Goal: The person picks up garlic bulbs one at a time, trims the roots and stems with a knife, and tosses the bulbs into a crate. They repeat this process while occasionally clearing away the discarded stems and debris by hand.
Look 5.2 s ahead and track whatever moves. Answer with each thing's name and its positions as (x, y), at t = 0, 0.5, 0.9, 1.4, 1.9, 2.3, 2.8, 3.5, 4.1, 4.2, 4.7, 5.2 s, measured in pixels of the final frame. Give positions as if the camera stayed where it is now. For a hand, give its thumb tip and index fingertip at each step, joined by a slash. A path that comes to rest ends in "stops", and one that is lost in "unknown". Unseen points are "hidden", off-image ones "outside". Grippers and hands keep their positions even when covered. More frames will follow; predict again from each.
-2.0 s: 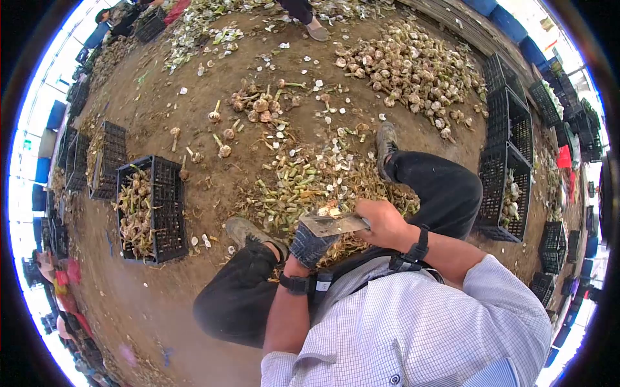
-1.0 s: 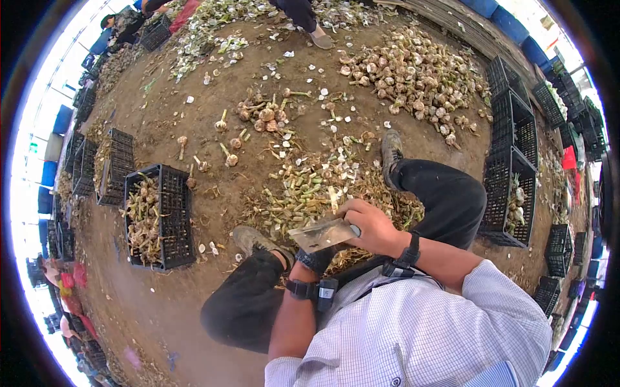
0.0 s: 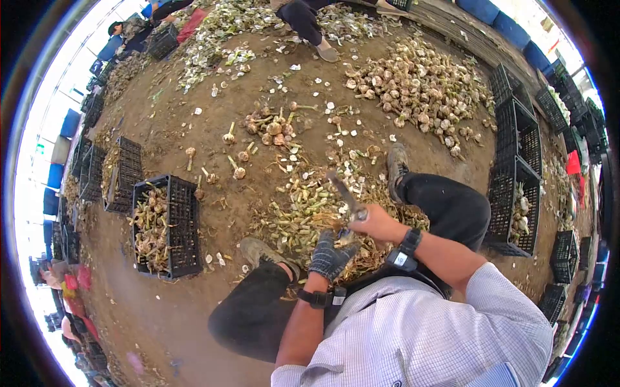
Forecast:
broad-bladed knife: (345, 193) (382, 113) (262, 128) (264, 174) (296, 178) (322, 220) (336, 242) (354, 197) (332, 246) (327, 253) (343, 240) (341, 201)
garlic bulb: (279, 139) (279, 139) (279, 139) (294, 172) (317, 225) (328, 223) (335, 228) (329, 235) (325, 231) (335, 263) (336, 265) (343, 232)
left hand: (347, 243)/(342, 231) (336, 240)/(327, 234) (318, 238)/(315, 235) (320, 237)/(316, 233) (330, 224)/(319, 211) (342, 238)/(333, 219) (348, 251)/(333, 229) (349, 252)/(337, 231) (335, 243)/(333, 227) (337, 246)/(335, 231) (340, 262)/(343, 246) (345, 248)/(337, 239)
right hand: (349, 226)/(352, 217) (375, 122)/(384, 117) (277, 129)/(275, 123) (280, 164)/(278, 161) (305, 209)/(312, 204) (348, 231)/(351, 220) (363, 247)/(364, 233) (358, 218)/(363, 218) (350, 248)/(351, 229) (351, 252)/(351, 236) (361, 241)/(365, 234) (343, 230)/(349, 224)

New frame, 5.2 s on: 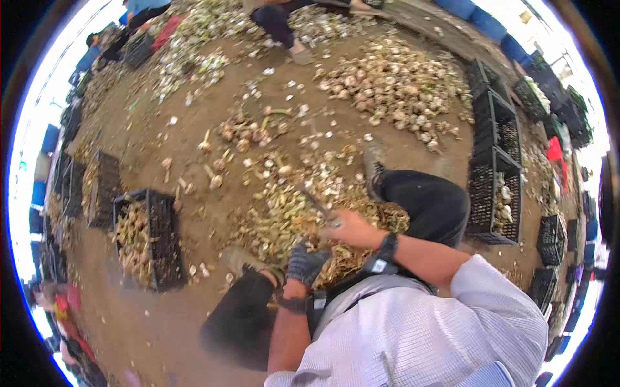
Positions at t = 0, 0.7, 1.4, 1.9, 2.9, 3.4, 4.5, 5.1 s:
broad-bladed knife: (318, 205) (377, 114) (268, 182) (275, 187) (313, 255) (334, 200) (323, 240) (312, 200)
garlic bulb: (285, 171) (285, 171) (283, 167) (284, 228) (304, 243) (307, 244) (320, 265) (322, 239)
left hand: (326, 251)/(317, 243) (316, 248)/(304, 243) (307, 248)/(303, 247) (305, 230)/(294, 218) (322, 262)/(313, 247) (324, 257)/(312, 239) (320, 259)/(323, 244) (330, 249)/(318, 236)
right hand: (322, 234)/(328, 227) (368, 120)/(380, 121) (289, 177)/(284, 174) (285, 215)/(284, 210) (337, 255)/(336, 242) (338, 222)/(342, 227) (343, 244)/(347, 235) (320, 237)/(321, 227)

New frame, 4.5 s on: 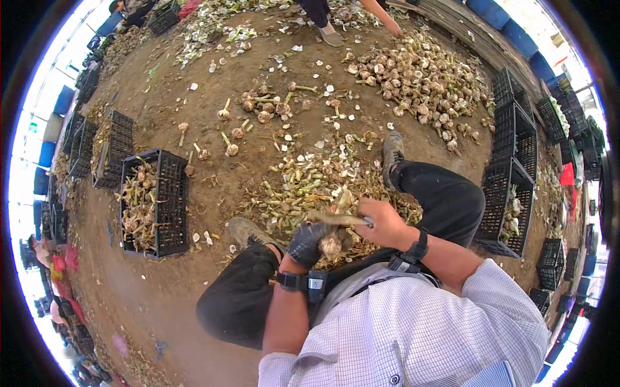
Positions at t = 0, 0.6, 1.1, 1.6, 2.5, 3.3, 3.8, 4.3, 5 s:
broad-bladed knife: (339, 219) (332, 177) (435, 74) (294, 104) (280, 148) (310, 195) (325, 226) (329, 225) (320, 208)
garlic bulb: (332, 244) (337, 217) (419, 78) hidden hidden hidden hidden hidden hidden
garlic bulb: (283, 109) (283, 109) (283, 109) (283, 109) (291, 174) (303, 203) (318, 208) (314, 210) (304, 228)
left hand: (333, 237)/(338, 223) (343, 229)/(331, 215) (326, 216)/(321, 211) (315, 221)/(309, 221) (310, 205)/(292, 202) (320, 213)/(312, 195) (337, 230)/(329, 212) (333, 236)/(326, 225) (314, 247)/(312, 235)
right hand: (359, 225)/(363, 216) (336, 215)/(338, 205) (421, 99)/(426, 101) (312, 109)/(313, 100) (287, 168)/(291, 164) (330, 207)/(333, 195) (351, 231)/(353, 216) (351, 229)/(353, 215) (351, 219)/(356, 214)

